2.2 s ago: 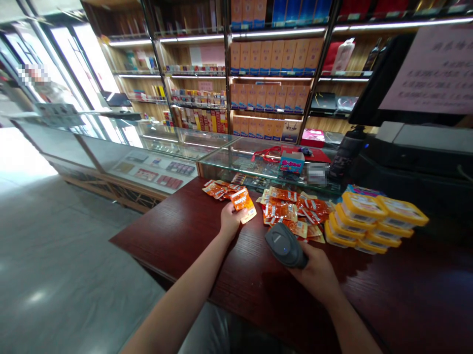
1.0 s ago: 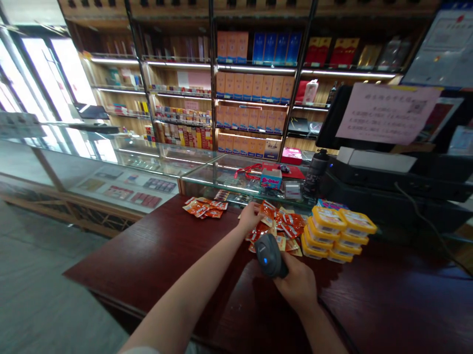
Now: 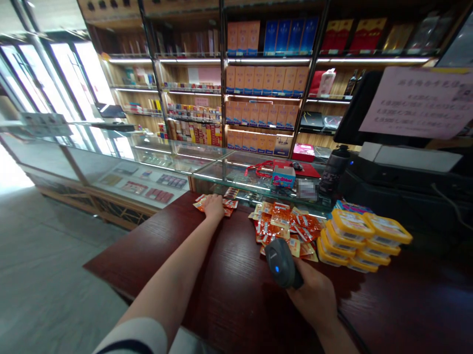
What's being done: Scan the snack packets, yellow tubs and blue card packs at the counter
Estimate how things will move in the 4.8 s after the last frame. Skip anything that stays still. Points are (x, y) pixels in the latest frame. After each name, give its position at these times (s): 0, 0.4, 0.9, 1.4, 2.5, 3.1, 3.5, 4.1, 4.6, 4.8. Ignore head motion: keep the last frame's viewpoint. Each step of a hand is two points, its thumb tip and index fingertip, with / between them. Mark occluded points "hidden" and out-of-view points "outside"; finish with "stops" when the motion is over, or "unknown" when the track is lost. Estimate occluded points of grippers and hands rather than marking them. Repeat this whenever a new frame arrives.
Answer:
gray handheld barcode scanner: (282, 263) (282, 263) (281, 262) (280, 262) (257, 244) (256, 244) (256, 244) (277, 266) (282, 267) (283, 266)
orange snack packet: hidden hidden hidden hidden (226, 218) (228, 217) (233, 218) (250, 218) (290, 210) (295, 214)
left hand: (221, 203)/(224, 202) (218, 198)/(219, 200) (218, 202)/(221, 200) (221, 198)/(223, 197) (232, 226)/(229, 218) (233, 226)/(230, 218) (237, 228)/(232, 221) (246, 225)/(244, 217) (280, 216)/(279, 205) (280, 218)/(281, 212)
right hand: (291, 277)/(286, 262) (293, 276)/(286, 260) (291, 276)/(286, 261) (290, 275)/(286, 262) (243, 263)/(253, 265) unknown

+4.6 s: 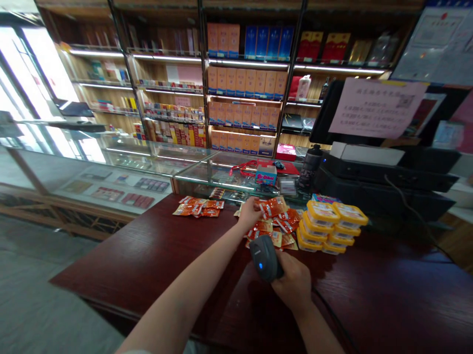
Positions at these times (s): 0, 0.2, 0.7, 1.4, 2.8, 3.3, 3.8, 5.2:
gray handheld barcode scanner: (265, 259) (266, 257) (265, 258) (264, 260) (254, 248) (245, 243) (235, 239) (258, 266)
orange snack packet: (214, 205) (214, 205) (214, 205) (214, 208) (205, 209) (210, 214) (210, 215) (261, 205)
left hand: (263, 213)/(262, 203) (264, 215)/(264, 209) (261, 216)/(261, 211) (224, 216)/(223, 207) (209, 219)/(202, 222) (216, 226)/(210, 224) (216, 226)/(213, 220) (264, 211)/(261, 210)
right hand: (275, 268)/(271, 254) (274, 267)/(271, 255) (275, 269)/(270, 256) (274, 270)/(268, 257) (249, 263)/(252, 248) unknown

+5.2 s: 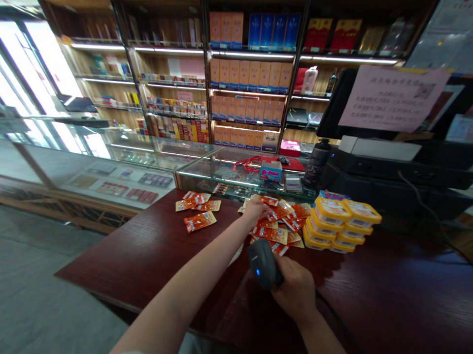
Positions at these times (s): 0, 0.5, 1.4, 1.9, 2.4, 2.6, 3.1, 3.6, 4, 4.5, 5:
gray handheld barcode scanner: (263, 264) (263, 263) (265, 266) (257, 260) (257, 258) (256, 257) (256, 254) (263, 264) (266, 261) stops
orange snack packet: (200, 221) (200, 221) (207, 220) (224, 214) (228, 212) (230, 213) (230, 212) (232, 204) (272, 204) (278, 203) (285, 204)
left hand: (269, 207)/(265, 206) (264, 214)/(267, 210) (202, 222)/(200, 220) (223, 217)/(217, 215) (225, 220)/(221, 215) (226, 221)/(222, 214) (227, 218)/(222, 215) (235, 216)/(229, 207) (270, 202)/(265, 202) (274, 207)/(277, 204) (278, 214)/(280, 204)

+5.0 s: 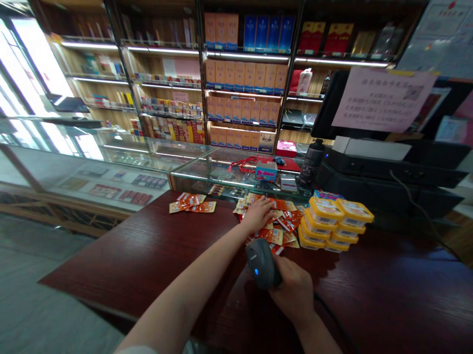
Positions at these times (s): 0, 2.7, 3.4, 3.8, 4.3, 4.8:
gray handheld barcode scanner: (262, 264) (240, 242) (262, 268) (268, 270) stops
orange snack packet: (204, 206) (213, 216) (226, 212) (258, 239) (269, 236) (264, 238)
left hand: (273, 214)/(276, 205) (215, 220)/(211, 216) (227, 220)/(224, 213) (254, 233)/(255, 235) (261, 241)/(260, 242) (212, 215)/(213, 211)
right hand: (275, 276)/(268, 258) (234, 260)/(237, 248) (277, 282)/(268, 262) (278, 277)/(274, 263) (280, 278)/(274, 263) (279, 280)/(274, 268)

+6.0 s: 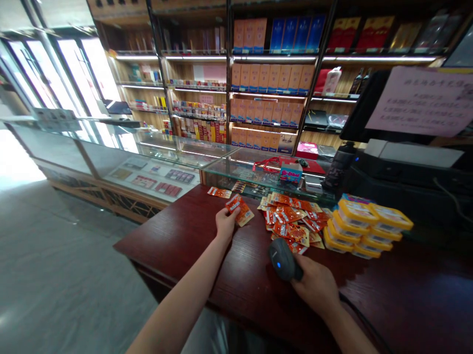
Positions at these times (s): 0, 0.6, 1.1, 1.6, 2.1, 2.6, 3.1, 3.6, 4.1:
gray handheld barcode scanner: (283, 260) (275, 244) (275, 246) (277, 245) (284, 262) (292, 266) (298, 264) (299, 268) (300, 268)
orange snack packet: (239, 209) (239, 211) (240, 210) (246, 212) (245, 210) (272, 210) (292, 217) (286, 219) hidden
left hand: (241, 209)/(239, 208) (240, 210)/(238, 210) (242, 210)/(239, 208) (248, 212)/(246, 208) (246, 211)/(244, 209) (273, 206)/(271, 205) (290, 210)/(292, 206) (268, 211)/(271, 210) (228, 198)/(224, 192)
right hand: (295, 274)/(288, 260) (274, 257)/(273, 246) (275, 261)/(274, 252) (277, 260)/(276, 250) (298, 278)/(290, 262) (307, 277)/(300, 263) (312, 275)/(304, 261) (312, 277)/(305, 264) (309, 278)/(304, 263)

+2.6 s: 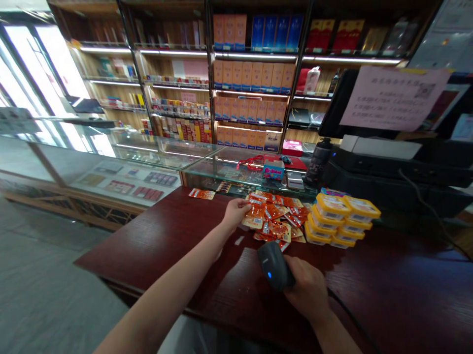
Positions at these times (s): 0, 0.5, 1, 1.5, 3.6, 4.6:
gray handheld barcode scanner: (273, 265) (279, 263) (281, 266) (281, 267) (247, 241) (281, 261)
orange snack packet: (253, 210) (275, 215) (269, 218) hidden hidden hidden
orange snack packet: (202, 194) (202, 194) (202, 194) (205, 197) (221, 217) (265, 208)
left hand: (254, 206)/(253, 205) (272, 208)/(274, 205) (250, 211)/(253, 210) (210, 200)/(206, 194) (226, 221)/(219, 218) (263, 208)/(260, 204)
right hand: (288, 276)/(281, 262) (292, 272)/(285, 259) (293, 275)/(286, 262) (290, 275)/(285, 261) (245, 259)/(246, 245) (294, 270)/(287, 259)

